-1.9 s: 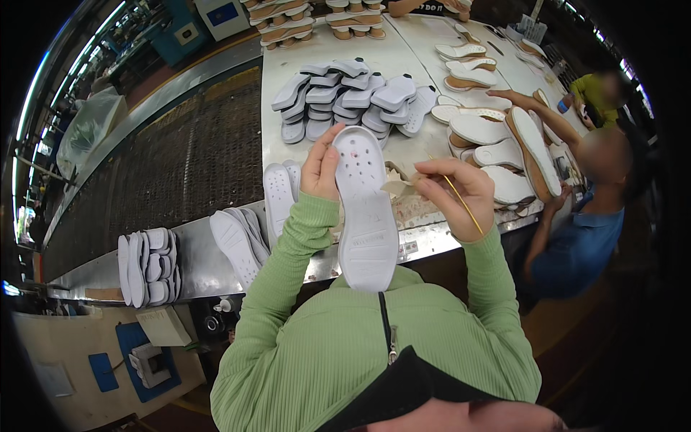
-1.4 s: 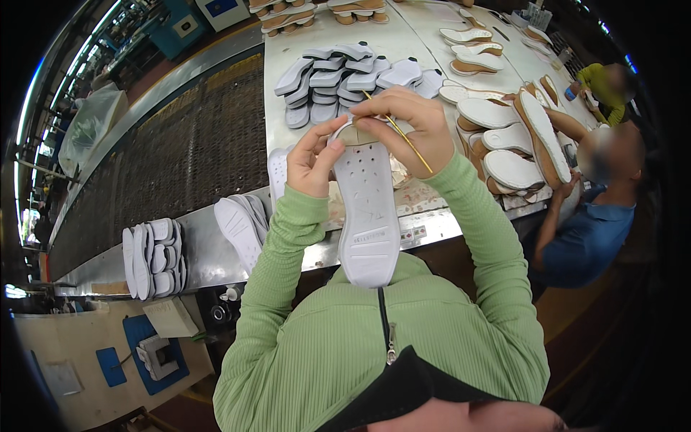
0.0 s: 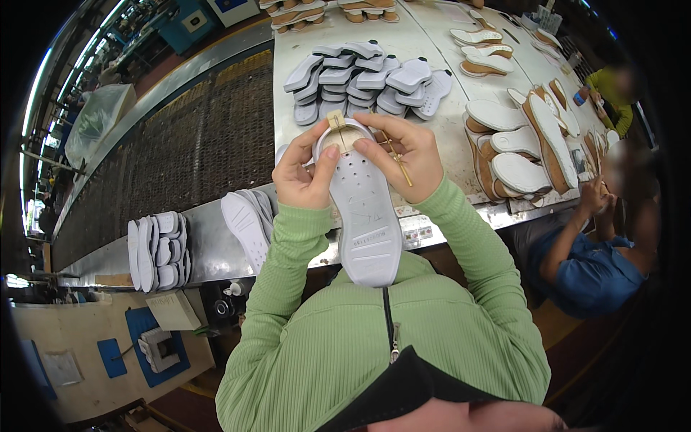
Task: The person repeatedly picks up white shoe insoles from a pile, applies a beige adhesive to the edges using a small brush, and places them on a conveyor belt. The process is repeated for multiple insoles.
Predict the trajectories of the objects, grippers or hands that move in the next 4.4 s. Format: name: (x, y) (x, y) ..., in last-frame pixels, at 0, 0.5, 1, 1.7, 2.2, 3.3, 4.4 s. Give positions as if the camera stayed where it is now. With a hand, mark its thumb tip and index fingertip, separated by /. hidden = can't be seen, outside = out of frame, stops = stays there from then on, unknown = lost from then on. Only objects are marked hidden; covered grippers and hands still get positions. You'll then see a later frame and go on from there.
thin gold marking stick: (397, 158) (404, 161) (403, 166) (485, 147) (428, 128) (474, 244) (460, 173)
beige heel template: (341, 133) (339, 139) (350, 164) (374, 197) (375, 203) (409, 242) (397, 170)
white shoe sole: (363, 203) (360, 205) (357, 219) (358, 235) (363, 235) (398, 56) (393, 54)
white shoe sole: (281, 158) (281, 158) (281, 158) (281, 158) (281, 158) (281, 158) (371, 188)
left hand: (334, 148)/(325, 124) (347, 152)/(322, 116) (361, 183)/(337, 129) (368, 213)/(361, 176) (372, 213)/(372, 178) (335, 62)/(324, 57) (355, 123)/(352, 98)
right hand: (361, 147)/(356, 118) (363, 151)/(357, 120) (376, 163)/(365, 148) (403, 171)/(392, 151) (376, 196)/(385, 176) (433, 247)/(431, 234) (422, 163)/(419, 140)

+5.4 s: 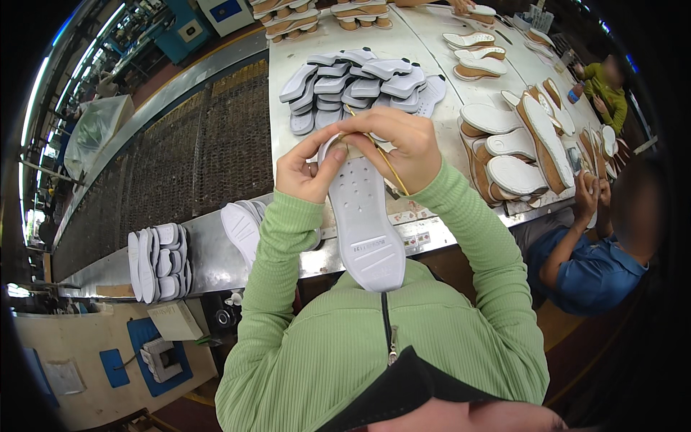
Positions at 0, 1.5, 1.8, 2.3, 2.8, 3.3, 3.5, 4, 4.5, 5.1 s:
thin gold marking stick: (380, 152) (457, 127) (425, 119) (462, 200) (486, 226) (485, 238) (477, 237) (453, 221) (452, 154) (394, 148)
beige heel template: (345, 148) (378, 201) (373, 203) (374, 181) (407, 212) (411, 233) (400, 223) (394, 221) (387, 147) (351, 143)
white shoe sole: (362, 211) (378, 235) (377, 235) (374, 224) (367, 201) (362, 52) (403, 63) stops
white shoe sole: (311, 238) (311, 238) (311, 238) (311, 238) (311, 238) (311, 238) (311, 238) (313, 189) (374, 198) (365, 206)
left hand: (341, 152)/(338, 126) (360, 211)/(364, 179) (361, 211)/(367, 180) (363, 199)/(349, 155) (352, 147)/(350, 117) (318, 65)/(299, 49) (307, 126)/(288, 119) (311, 162)/(293, 147) (367, 168)/(356, 115) (351, 166)/(347, 123)
right hand: (352, 138)/(345, 125) (389, 187)/(396, 172) (372, 196)/(389, 178) (396, 177)/(385, 150) (432, 230)/(436, 208) (436, 238)/(439, 219) (428, 234)/(430, 216) (414, 218)/(410, 208) (410, 144)/(408, 128) (363, 132)/(353, 121)

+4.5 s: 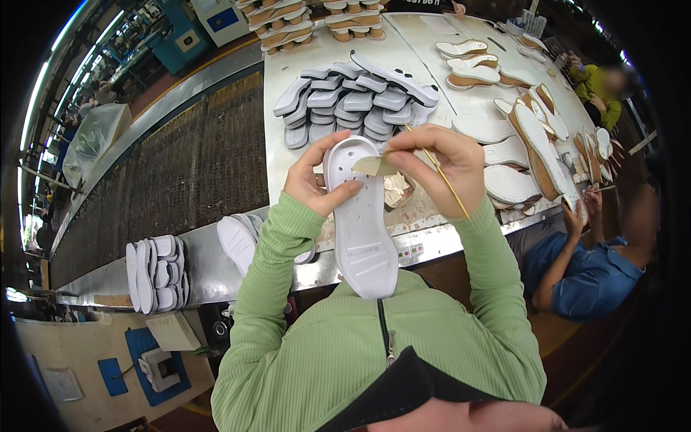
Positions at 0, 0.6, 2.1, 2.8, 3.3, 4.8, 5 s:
thin gold marking stick: (438, 171) (382, 165) (370, 168) (471, 172) (403, 134) (440, 278) (444, 280)
beige heel template: (375, 165) (340, 161) (335, 170) (356, 204) (352, 217) (381, 268) (383, 263)
white shoe sole: (360, 217) (347, 228) (341, 237) (351, 246) (351, 252) (356, 71) (354, 70)
left hand: (356, 184)/(346, 132) (341, 183)/(337, 140) (327, 175)/(324, 147) (335, 224)/(339, 187) (336, 232)/(339, 197) (301, 91)/(292, 79) (297, 154)/(282, 147)
right hand: (397, 161)/(395, 146) (352, 150)/(341, 140) (343, 161)/(338, 147) (394, 185)/(382, 177) (352, 211)/(361, 198) (399, 271)/(397, 257) (400, 271)/(403, 254)

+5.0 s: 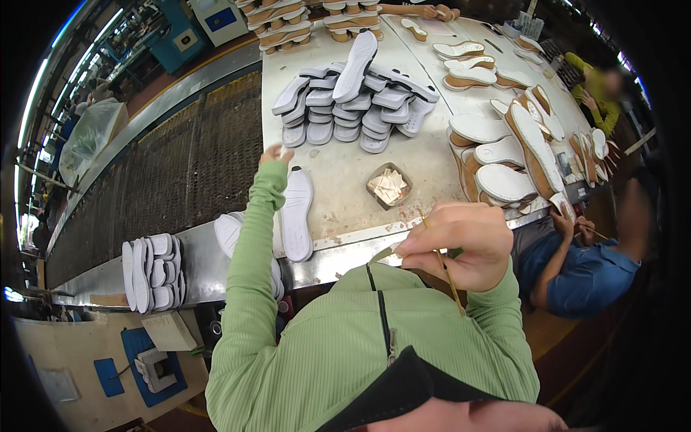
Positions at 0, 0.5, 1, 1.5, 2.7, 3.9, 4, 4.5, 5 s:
thin gold marking stick: (446, 270) (431, 243) (433, 224) (397, 157) (375, 173) (460, 186) (475, 178) (422, 140) (459, 194)
beige heel template: (385, 254) (375, 230) (376, 213) (363, 172) (340, 154) (367, 205) (370, 208) (371, 214) (367, 204)
white shoe sole: (297, 214) (301, 203) (296, 204) (359, 223) (359, 222) (357, 243) (357, 242) (355, 248) (355, 241)
left hand: (295, 152)/(280, 145) (319, 250)/(281, 223) (255, 151)/(251, 130) (331, 158)/(345, 138) (333, 166)/(326, 137) (359, 221)/(352, 189) (358, 224)/(353, 191) (355, 226)/(356, 194) (357, 220)/(343, 183)
right hand: (402, 262)/(406, 244) (400, 239)/(397, 219) (398, 215)/(401, 197) (378, 160)/(374, 139) (355, 161)/(354, 138) (414, 185)/(389, 149) (411, 187)/(390, 159) (367, 203)/(373, 190) (387, 188)/(382, 165)

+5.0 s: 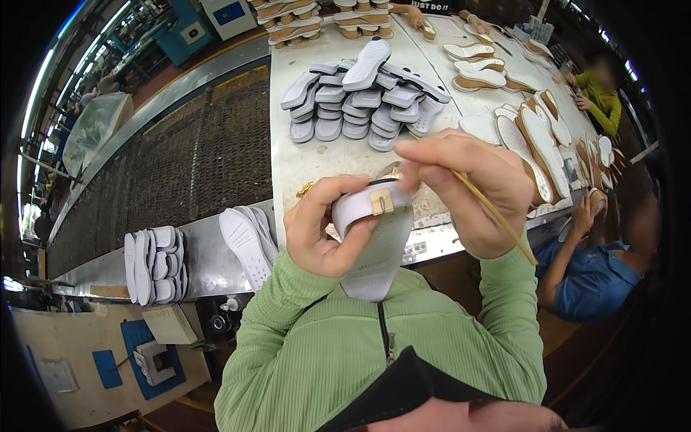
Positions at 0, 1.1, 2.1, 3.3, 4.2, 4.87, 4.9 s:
thin gold marking stick: (477, 197) (478, 249) (463, 210) (444, 183) (367, 163) (372, 177) (372, 177)
beige heel template: (381, 202) (413, 237) (403, 214) (386, 177) (332, 159) (328, 155) (328, 155)
white shoe sole: (375, 240) (358, 68) stops
white shoe sole: (245, 247) (245, 247) (247, 246) (360, 217) (351, 220) stops
left hand: (369, 219)/(358, 180) (297, 79)/(288, 70) (279, 272)/(238, 259) (338, 155)/(352, 138) (329, 162)/(323, 136) (326, 170)/(317, 141) (326, 170)/(317, 141)
right hand: (405, 187)/(402, 164) (431, 240)/(437, 227) (422, 213)/(426, 194) (404, 166)/(403, 142) (341, 154)/(337, 136) (345, 165)/(341, 143) (345, 165)/(341, 143)

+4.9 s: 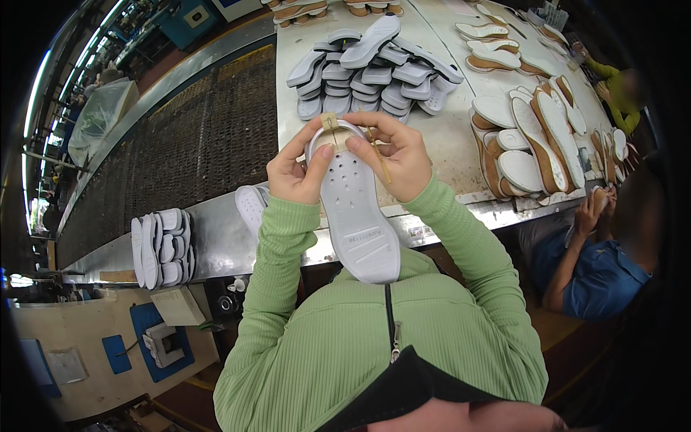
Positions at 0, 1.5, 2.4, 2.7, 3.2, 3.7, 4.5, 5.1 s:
thin gold marking stick: (379, 157) (446, 110) (422, 195) (458, 207) (471, 222) (453, 204) (470, 183) (409, 141)
beige heel template: (333, 133) (372, 190) (361, 178) (381, 202) (411, 201) (398, 195) (393, 168) (361, 138)
white shoe sole: (354, 203) (365, 231) (357, 217) (338, 197) (368, 24) stops
white shoe sole: (250, 210) (250, 210) (250, 210) (250, 210) (250, 210) (262, 226) (340, 177) (367, 205)
left hand: (329, 148)/(320, 118) (361, 201)/(363, 168) (357, 186)/(336, 140) (311, 123)/(307, 113) (326, 39)/(297, 22) (270, 207)/(238, 198) (329, 128)/(304, 90) (368, 169)/(356, 113)
right hand: (351, 143)/(346, 121) (378, 178)/(385, 160) (376, 185)/(362, 163) (405, 206)/(402, 189) (419, 215)/(421, 201) (408, 207)/(404, 189) (418, 166)/(410, 139) (372, 126)/(364, 110)

